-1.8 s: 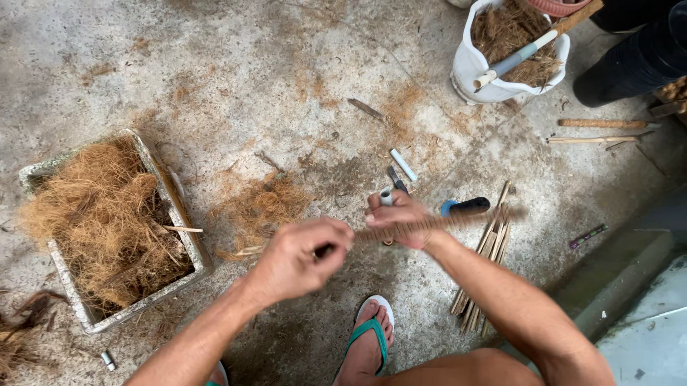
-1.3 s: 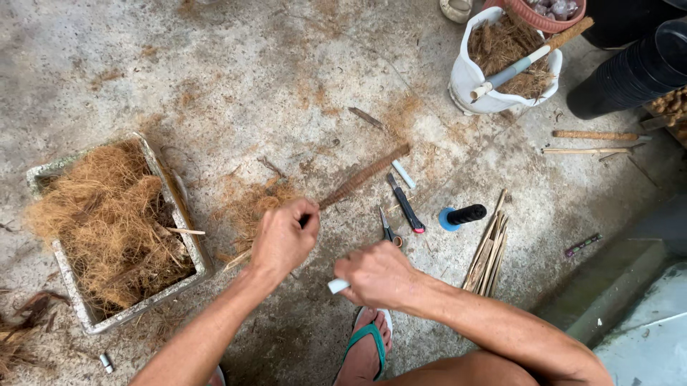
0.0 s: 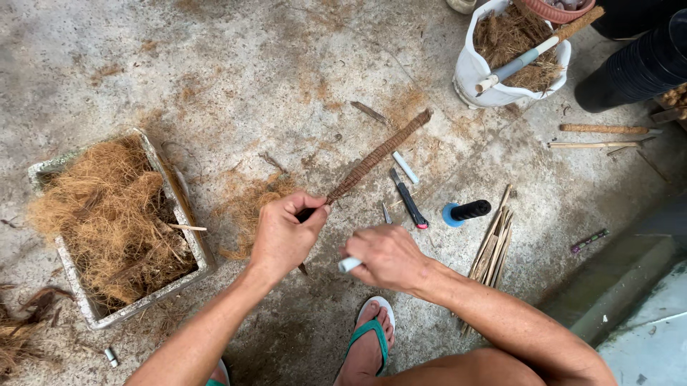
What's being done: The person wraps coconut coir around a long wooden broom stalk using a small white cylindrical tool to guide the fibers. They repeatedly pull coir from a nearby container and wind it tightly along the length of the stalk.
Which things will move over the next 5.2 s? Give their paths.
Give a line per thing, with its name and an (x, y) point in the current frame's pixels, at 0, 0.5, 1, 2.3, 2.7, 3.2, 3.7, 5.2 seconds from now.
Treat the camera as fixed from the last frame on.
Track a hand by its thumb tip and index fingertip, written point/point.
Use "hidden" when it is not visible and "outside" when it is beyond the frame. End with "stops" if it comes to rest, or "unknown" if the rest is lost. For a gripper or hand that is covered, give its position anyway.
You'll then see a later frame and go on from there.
coir-wrapped stick: (357, 172) (346, 252) (385, 189) (391, 173) (390, 177) (393, 159) (410, 160) (403, 187)
small white tube with thread: (351, 264) (362, 261) (383, 210) (400, 203) (402, 206) (392, 204) (394, 214) (416, 230)
left hand: (321, 213)/(326, 210) (320, 252)/(341, 251) (341, 232)/(338, 236) (353, 235)/(353, 225) (351, 234)/(356, 232) (349, 226)/(350, 205) (351, 216)/(350, 198) (355, 236)/(358, 233)
right hand: (346, 259)/(363, 258) (359, 262)/(361, 256) (361, 226)/(377, 230) (367, 205)/(361, 208) (368, 206)/(363, 209) (357, 200)/(355, 204) (356, 206)/(358, 210) (375, 236)/(378, 230)

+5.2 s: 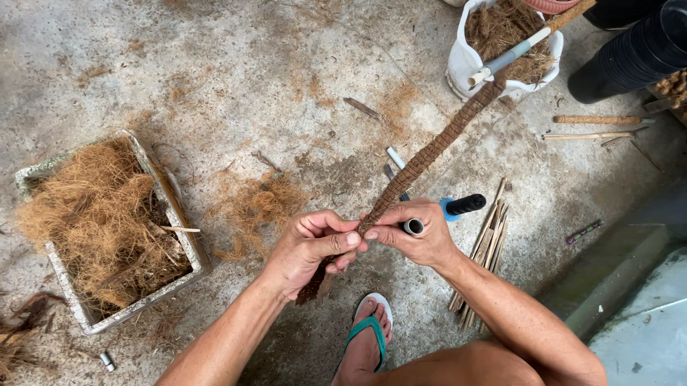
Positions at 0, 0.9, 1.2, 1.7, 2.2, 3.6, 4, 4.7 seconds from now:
coir-wrapped stick: (399, 184) (358, 154) (348, 161) (350, 225) (384, 281) (376, 271) (358, 180) (349, 209)
small white tube with thread: (413, 227) (385, 237) (349, 268) (356, 272) (392, 201) (385, 207) (380, 216) (350, 296)
left hand: (352, 234)/(355, 231) (335, 204)/(338, 200) (320, 203)/(325, 203) (327, 230)/(332, 234) (339, 274)/(338, 284) (329, 264)/(332, 275) (325, 221)/(325, 221) (316, 225)/(326, 228)
right hand: (372, 234)/(375, 228) (360, 236)/(374, 242) (338, 255)/(361, 256) (352, 242)/(361, 248) (375, 224)/(396, 213) (373, 225)/(386, 220) (362, 225)/(378, 234) (363, 280)/(369, 275)

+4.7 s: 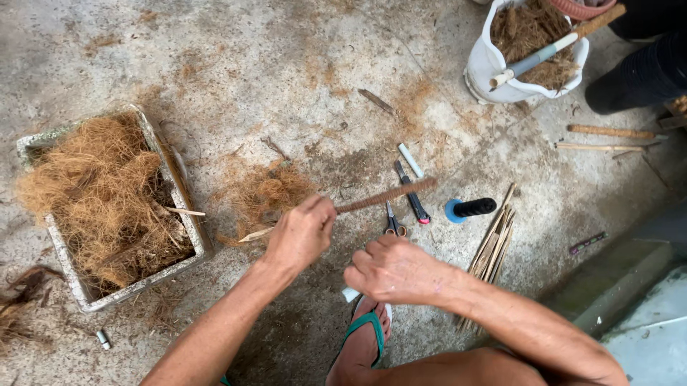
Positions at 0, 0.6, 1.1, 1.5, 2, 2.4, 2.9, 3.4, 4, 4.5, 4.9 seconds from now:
coir-wrapped stick: (354, 205) (395, 267) (347, 174) (340, 189) (384, 281) (366, 174) (341, 176) (366, 266) (358, 179) (357, 169) (370, 180)
small white tube with thread: (352, 293) (393, 208) (359, 256) (352, 298) (400, 197) (383, 219) (353, 285) (373, 243) (378, 215) (379, 232) (380, 209)
left hand: (319, 219)/(330, 222) (364, 266)/(363, 264) (324, 205)/(323, 204) (312, 212)/(323, 216) (344, 276)/(344, 283) (331, 217)/(328, 212) (310, 206)/(313, 206) (330, 257)/(334, 267) (328, 218)/(328, 208) (331, 207)/(326, 196) (336, 211)/(331, 195)
right hand: (366, 277)/(372, 273) (376, 223)/(397, 223) (348, 260)/(365, 258) (358, 277)/(366, 276) (381, 219)/(403, 215) (367, 227)/(382, 239) (361, 276)/(367, 273) (366, 241)/(379, 239) (361, 224)/(376, 234) (353, 227)/(366, 231) (350, 210)/(346, 210)

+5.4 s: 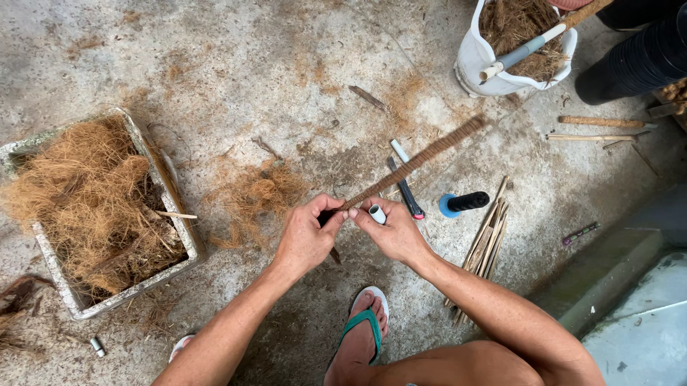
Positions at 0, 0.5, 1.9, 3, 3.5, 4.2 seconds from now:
coir-wrapped stick: (382, 184) (383, 172) (364, 165) (383, 256) (413, 224) (372, 188)
small white tube with thread: (377, 214) (383, 219) (364, 266) (390, 222) (385, 217) (360, 277)
left hand: (343, 216)/(343, 209) (347, 217)/(345, 218) (331, 201)/(333, 201) (339, 250)/(340, 259) (352, 245)/(353, 246) (330, 219)/(336, 219)
right hand: (351, 214)/(358, 222) (356, 217)/(359, 225) (349, 263)/(366, 255) (377, 237)/(384, 226) (368, 232)/(382, 243) (368, 268)/(377, 263)

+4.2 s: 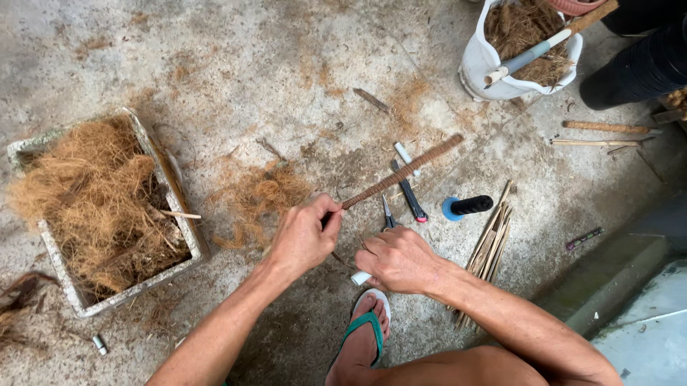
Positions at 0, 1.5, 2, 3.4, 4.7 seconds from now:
coir-wrapped stick: (374, 190) (446, 124) (512, 115) (496, 129) (484, 119)
small white tube with thread: (361, 278) (445, 167) (498, 165) (471, 185) (448, 181)
left hand: (332, 220)/(337, 220) (394, 177)/(392, 168) (421, 211)/(426, 190) (427, 220)/(412, 153) (405, 194)/(394, 156)
right hand: (369, 268)/(378, 264) (412, 169)/(408, 154) (448, 160)/(438, 156) (432, 175)/(432, 190) (412, 168)/(408, 177)

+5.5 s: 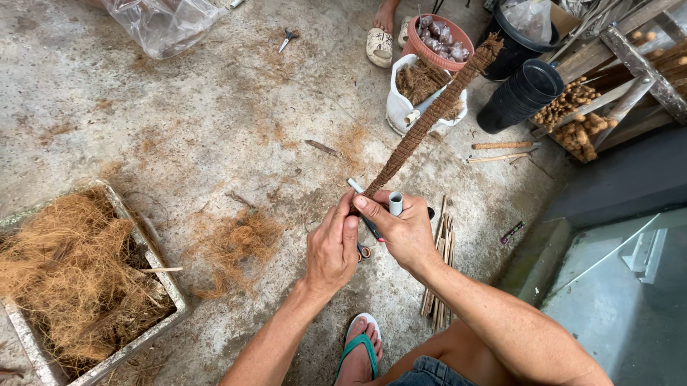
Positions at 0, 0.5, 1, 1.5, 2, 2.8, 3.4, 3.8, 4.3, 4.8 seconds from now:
coir-wrapped stick: (406, 148) (404, 152) (403, 159) (413, 159) (401, 157) (369, 165) (362, 258) (380, 281) (379, 301) (416, 205)
small white tube with thread: (395, 204) (405, 201) (409, 214) (413, 213) (398, 219) (362, 256) (386, 261) (398, 238) (398, 245) (380, 236)
left hand: (354, 216)/(349, 190) (360, 212)/(367, 203) (356, 217)/(357, 198) (359, 220)/(365, 210) (356, 218)/(359, 207) (329, 207)/(331, 192) (337, 258)/(343, 255) (346, 279)/(349, 274) (341, 294)/(344, 293) (329, 249)/(337, 245)
right hand: (359, 199)/(367, 221) (369, 197)/(373, 217) (380, 215)/(372, 204) (381, 215)/(375, 208) (369, 216)/(367, 203) (348, 251)/(372, 250) (374, 252)/(387, 252) (376, 240)/(399, 240) (373, 249)/(392, 247) (360, 243)/(379, 254)

